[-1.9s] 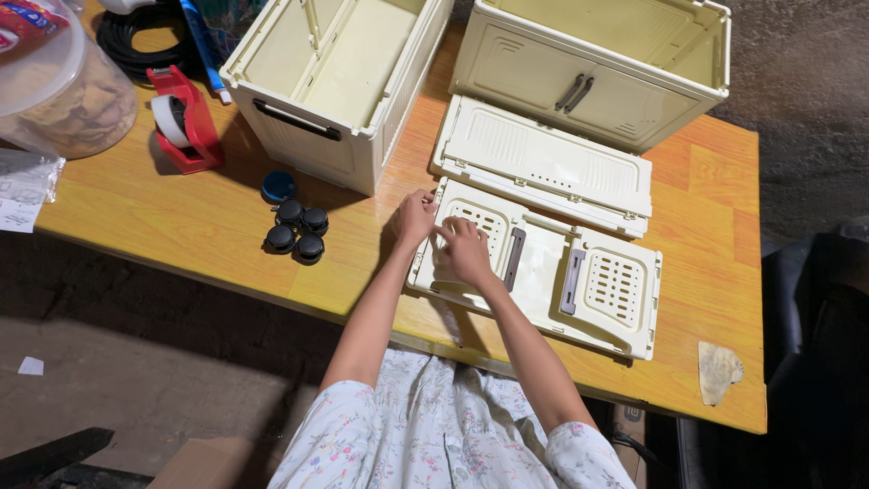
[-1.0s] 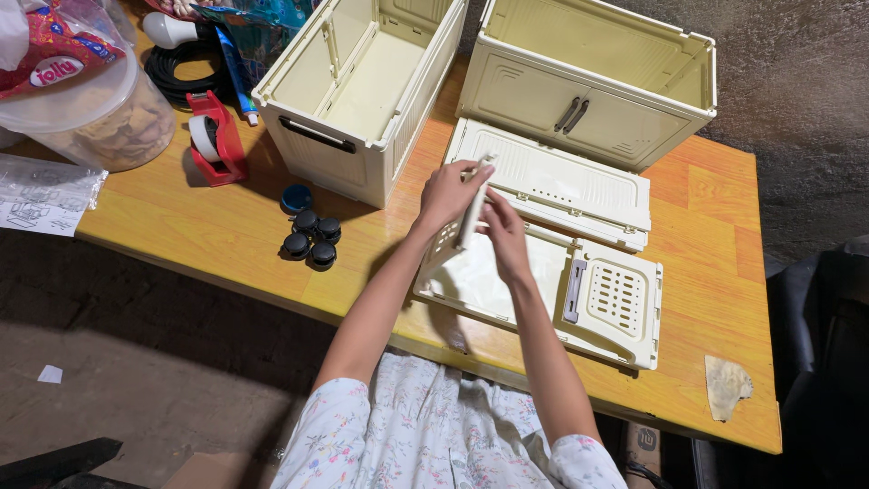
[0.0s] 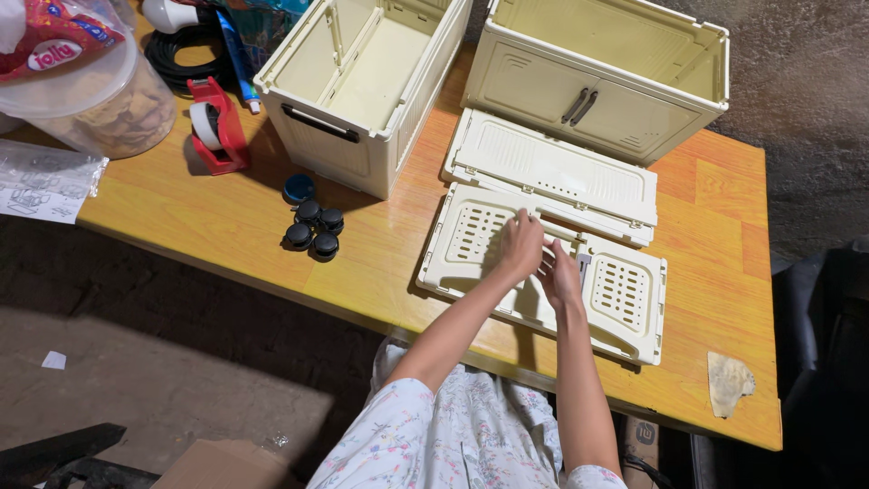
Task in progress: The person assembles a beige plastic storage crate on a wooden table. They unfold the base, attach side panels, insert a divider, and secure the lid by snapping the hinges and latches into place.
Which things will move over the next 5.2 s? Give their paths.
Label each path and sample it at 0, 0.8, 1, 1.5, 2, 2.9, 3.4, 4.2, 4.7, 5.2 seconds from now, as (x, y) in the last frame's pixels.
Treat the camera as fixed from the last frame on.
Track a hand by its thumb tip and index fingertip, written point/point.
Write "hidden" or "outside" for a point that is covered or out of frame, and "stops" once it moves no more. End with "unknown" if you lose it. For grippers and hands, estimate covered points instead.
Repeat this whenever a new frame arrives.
beige perforated side panel with handle: (479, 236) (471, 220) (454, 215) (483, 239) (483, 237) (442, 205) (440, 207) stops
beige perforated side panel with handle: (618, 291) (618, 291) (618, 291) (618, 291) (618, 291) (618, 291) (618, 291) (618, 291) (619, 287) (648, 291)
left hand: (542, 241)/(532, 228) (412, 209)/(420, 203) (410, 209)/(415, 202) (408, 211)/(415, 203) (411, 207)/(415, 199) (405, 193)/(421, 202) (407, 195)/(434, 206) (496, 179)/(491, 158) (577, 277)/(563, 262) (628, 281)/(616, 264)
right hand: (558, 241)/(537, 240) (507, 210)/(516, 198) (475, 192)/(484, 179) (527, 247)/(531, 238) (528, 243)/(529, 236) (452, 205)/(460, 185) (454, 214)/(447, 202) (490, 240)/(493, 235) (607, 304)/(614, 277) (675, 335)/(670, 321)

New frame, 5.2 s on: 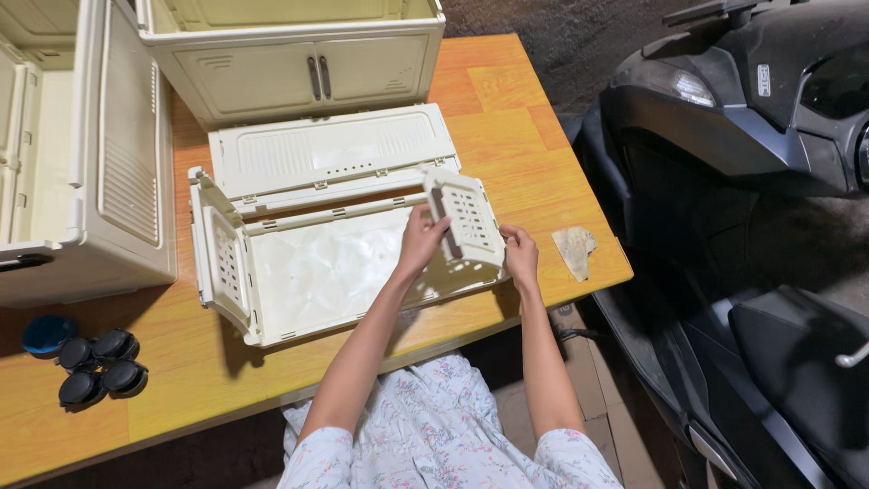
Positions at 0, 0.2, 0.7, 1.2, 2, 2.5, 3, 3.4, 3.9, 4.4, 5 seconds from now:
beige perforated side panel with handle: (463, 221) (486, 219) (478, 217) (463, 221) (453, 224) (456, 224) (516, 193) (511, 192) (510, 200) (465, 218) (492, 207)
left hand: (448, 220)/(435, 209) (497, 205)/(477, 192) (473, 210)/(461, 196) (435, 225)/(428, 213) (417, 231)/(415, 226) (420, 232)/(418, 227) (521, 202)/(519, 194) (523, 200)/(524, 195) (478, 186)/(482, 186) (444, 192)/(445, 203) (477, 185)/(482, 190)
right hand: (513, 238)/(504, 229) (515, 236)/(506, 226) (515, 248)/(509, 235) (492, 276)/(510, 246) (488, 278)/(511, 252) (491, 279)/(510, 254) (509, 273)/(509, 263) (507, 272)/(510, 271) (507, 276)/(511, 268) (495, 276)/(505, 259) (504, 259)/(508, 247)

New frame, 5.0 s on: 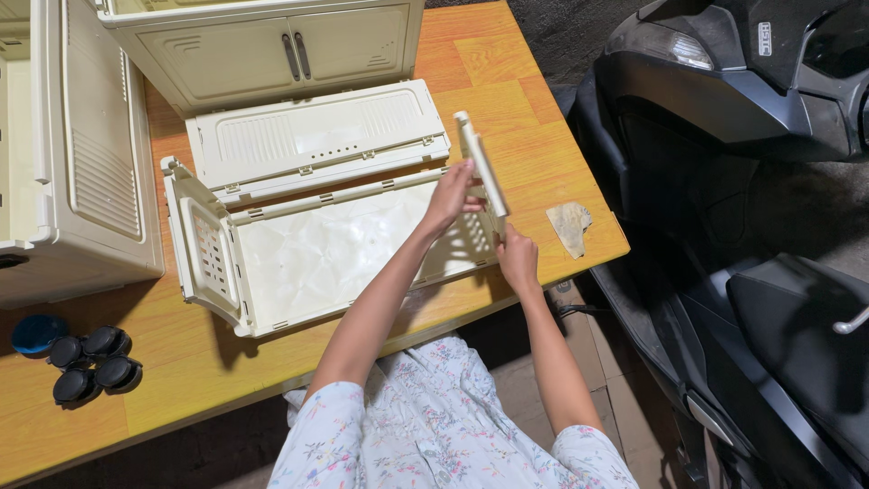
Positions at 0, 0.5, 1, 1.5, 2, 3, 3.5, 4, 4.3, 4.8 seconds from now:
beige perforated side panel with handle: (482, 187) (508, 174) (508, 174) (500, 184) stops
long narrow beige plastic strip: (330, 156) (330, 156) (330, 156) (330, 156) (330, 156) (331, 149) (313, 122) (327, 169) (356, 200) (382, 227)
left hand: (466, 165)/(471, 169) (486, 222)/(486, 202) (464, 238)/(460, 230) (384, 268)/(354, 233) (379, 290)/(342, 240) (339, 191)/(323, 183) (324, 173)/(320, 169) (318, 162)/(319, 149) (340, 198)/(352, 189) (350, 241)/(357, 244)
right hand: (497, 240)/(501, 228) (504, 233)/(510, 238) (504, 225)/(512, 226) (410, 263)/(418, 227) (388, 275)/(395, 236) (345, 159)/(335, 140) (339, 135)/(333, 114) (354, 197)/(360, 175) (386, 217)/(387, 209) (394, 224)/(393, 219)

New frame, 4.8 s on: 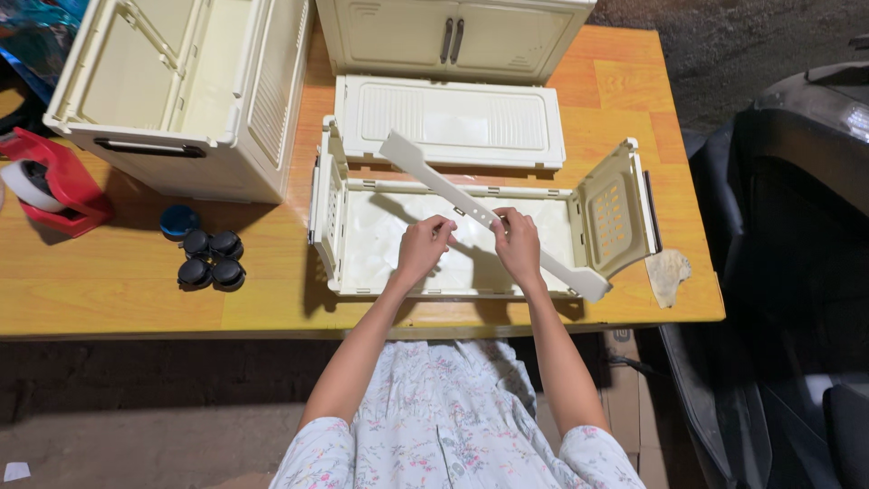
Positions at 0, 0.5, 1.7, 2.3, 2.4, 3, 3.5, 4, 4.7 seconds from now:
long narrow beige plastic strip: (489, 220) (465, 253) (454, 274) stops
left hand: (450, 224)/(454, 228) (437, 222)/(437, 225) (436, 255)/(438, 250) (432, 282)/(434, 268) (431, 283)/(434, 269) (425, 282)/(425, 267) (387, 275)/(394, 264) (480, 279)/(474, 268) (522, 298)/(533, 276)
right hand: (495, 221)/(495, 216) (463, 251)/(470, 248) (459, 270)/(464, 271) (456, 272)/(461, 273) (456, 275)/(464, 276) (427, 282)/(434, 270) (422, 281)/(424, 266) (491, 281)/(487, 265) (568, 303)/(570, 287)

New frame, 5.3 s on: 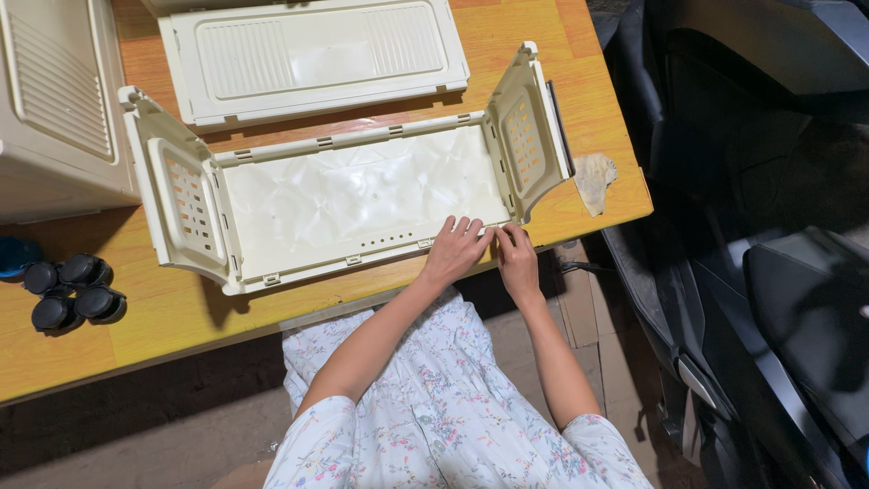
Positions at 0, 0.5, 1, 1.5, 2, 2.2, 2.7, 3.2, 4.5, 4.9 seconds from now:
left hand: (479, 243)/(486, 228) (416, 261)/(426, 240) (404, 258)/(414, 241) (409, 257)/(416, 241) (351, 278)/(355, 255) (338, 284)/(340, 263) (340, 280)/(342, 262) (338, 280)/(343, 260) (265, 298)/(263, 279) (267, 287)/(262, 286)
right hand: (502, 245)/(497, 227) (477, 255)/(473, 232) (443, 258)/(431, 240) (441, 258)/(429, 239) (396, 272)/(379, 255) (377, 277)/(357, 262) (377, 272)/(357, 259) (372, 271)/(355, 259) (299, 291)/(270, 280) (291, 279)/(284, 243)

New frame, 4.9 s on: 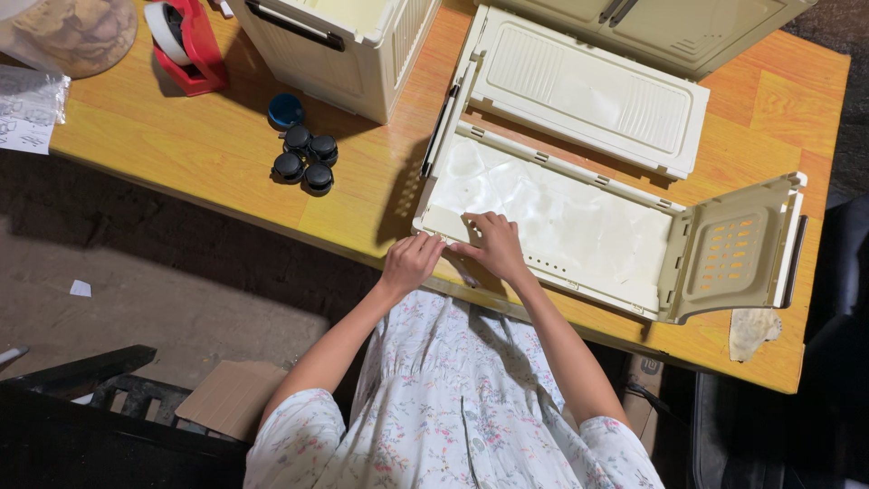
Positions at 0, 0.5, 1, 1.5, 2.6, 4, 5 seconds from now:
left hand: (441, 243)/(437, 240) (411, 225)/(408, 216) (413, 225)/(411, 216) (423, 236)/(414, 228) (518, 281)/(526, 259) (509, 285)/(525, 260) (556, 152)/(575, 133)
right hand: (454, 249)/(466, 218) (460, 241)/(465, 226) (458, 248)/(458, 236) (460, 247)/(458, 232) (548, 278)/(546, 265) (543, 273)/(541, 264) (636, 156)/(626, 167)

